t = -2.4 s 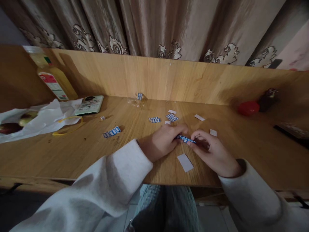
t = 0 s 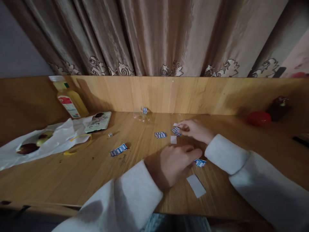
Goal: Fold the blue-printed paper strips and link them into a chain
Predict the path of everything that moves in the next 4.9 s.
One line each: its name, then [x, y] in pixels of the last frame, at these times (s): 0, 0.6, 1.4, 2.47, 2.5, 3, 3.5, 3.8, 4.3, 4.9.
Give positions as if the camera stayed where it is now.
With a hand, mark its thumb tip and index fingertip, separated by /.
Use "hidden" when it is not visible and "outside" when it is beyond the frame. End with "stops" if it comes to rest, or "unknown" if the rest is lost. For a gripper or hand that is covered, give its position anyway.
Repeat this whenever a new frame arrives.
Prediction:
bunch of blue-printed paper strips: [199, 162] [194, 158] [187, 151] [188, 152] [188, 152] [191, 152] [189, 151] [191, 151] [193, 151] [190, 152]
blue-printed paper strip: [177, 130] [188, 131] hidden hidden hidden hidden hidden hidden hidden hidden
left hand: [194, 161]/[195, 161] [192, 158]/[194, 158] [187, 153]/[191, 151] [181, 158]/[182, 155] [181, 158]/[182, 155] [182, 154]/[182, 154] [185, 154]/[186, 154] [191, 157]/[188, 154] [191, 154]/[189, 153] [187, 154]/[189, 154]
right hand: [178, 131]/[175, 129] [189, 130]/[191, 130] [193, 152]/[190, 152] [191, 153]/[190, 152] [191, 153]/[190, 152] [190, 155]/[190, 154] [190, 156]/[189, 154] [191, 155]/[188, 155] [190, 156]/[187, 154] [194, 158]/[190, 154]

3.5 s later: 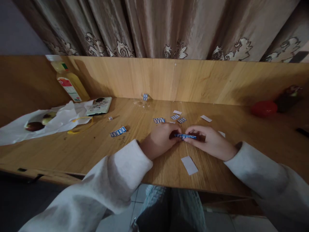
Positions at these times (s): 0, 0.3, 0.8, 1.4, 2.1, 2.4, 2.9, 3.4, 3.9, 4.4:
bunch of blue-printed paper strips: [185, 136] [187, 136] [190, 136] [186, 137] [182, 130] [183, 135] [184, 135] [184, 136] [185, 138] [187, 139]
long blue-printed paper strip: [216, 143] [216, 143] [216, 143] [216, 143] [216, 143] [216, 143] [219, 138] [218, 135] [191, 143] hidden
left hand: [181, 138]/[183, 138] [187, 140]/[185, 138] [187, 138]/[185, 138] [183, 138]/[186, 139] [181, 133]/[181, 131] [183, 137]/[182, 136] [183, 138]/[182, 137] [183, 138]/[183, 137] [184, 141]/[187, 140] [184, 141]/[189, 142]
right hand: [186, 139]/[185, 138] [187, 139]/[184, 139] [186, 140]/[183, 138] [189, 142]/[186, 139] [215, 128]/[213, 126] [218, 145]/[210, 137] [220, 140]/[224, 139] [218, 137]/[220, 135] [192, 144]/[192, 143] [193, 141]/[189, 133]

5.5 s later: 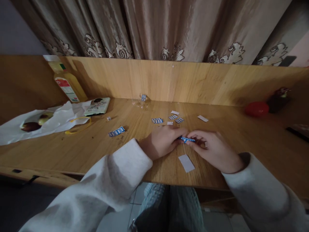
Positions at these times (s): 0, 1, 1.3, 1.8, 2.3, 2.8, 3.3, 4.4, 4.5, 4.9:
white-backed paper strip: [218, 136] [218, 136] [218, 136] [218, 136] [218, 136] [218, 136] [218, 136] [220, 133] [219, 134] [190, 131]
right hand: [189, 142]/[186, 142] [188, 143]/[187, 143] [188, 142]/[188, 142] [189, 142]/[189, 143] [189, 142]/[188, 145] [211, 126]/[208, 126] [217, 140]/[214, 133] [223, 137]/[226, 137] [221, 138]/[221, 136] [198, 137]/[191, 133]

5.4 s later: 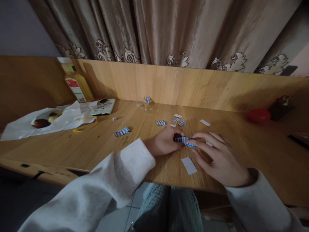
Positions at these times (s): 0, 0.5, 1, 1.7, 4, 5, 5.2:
bunch of blue-printed paper strips: [187, 141] [190, 145] [192, 145] [194, 145] [191, 136] [176, 128] [178, 132]
left hand: [185, 145]/[187, 143] [187, 149]/[192, 146] [192, 148]/[194, 146] [187, 145]/[193, 145] [189, 138]/[192, 138] [172, 130]/[176, 129] [174, 133]/[177, 132]
right hand: [196, 151]/[187, 143] [196, 149]/[192, 139] [196, 148]/[194, 147] [195, 149]/[191, 145] [187, 147]/[186, 138] [183, 123]/[179, 121] [185, 124]/[182, 123]

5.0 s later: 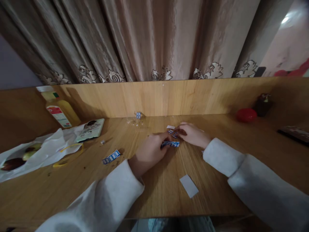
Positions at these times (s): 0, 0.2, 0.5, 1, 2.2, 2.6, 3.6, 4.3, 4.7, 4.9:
bunch of blue-printed paper strips: [171, 144] [174, 147] [174, 148] [172, 147] [181, 148] [177, 147] [178, 150] [177, 147] stops
short blue-printed paper strip: [175, 135] [179, 136] [186, 139] [176, 146] hidden hidden hidden hidden hidden hidden
short blue-printed paper strip: [170, 131] [170, 131] [170, 131] [170, 131] [170, 131] [170, 131] [175, 135] hidden hidden hidden
left hand: [168, 146]/[171, 144] [170, 149]/[173, 147] [172, 150]/[174, 148] [173, 150]/[176, 147] [173, 151]/[178, 149] [175, 151]/[177, 146] [174, 151]/[177, 150] [174, 151]/[177, 149] [177, 149]/[178, 149] [176, 149]/[177, 148]
right hand: [178, 135]/[174, 134] [180, 136]/[177, 135] [185, 138]/[185, 134] [178, 148]/[181, 148] [179, 151]/[175, 142] [178, 151]/[177, 150] [177, 137]/[174, 134] [180, 148]/[176, 144] [178, 149]/[176, 147] [178, 149]/[176, 147]

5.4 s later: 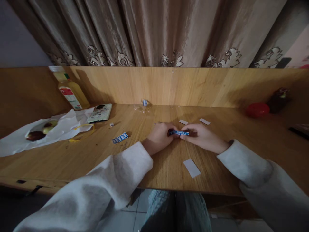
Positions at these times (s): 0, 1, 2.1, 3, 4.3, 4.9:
small white-backed paper strip: [183, 122] [183, 122] [183, 122] [189, 128] hidden hidden
right hand: [181, 136]/[179, 135] [192, 124]/[189, 124] [188, 129]/[184, 124] [190, 130]/[189, 122] [182, 136]/[180, 130] [181, 138]/[180, 134]

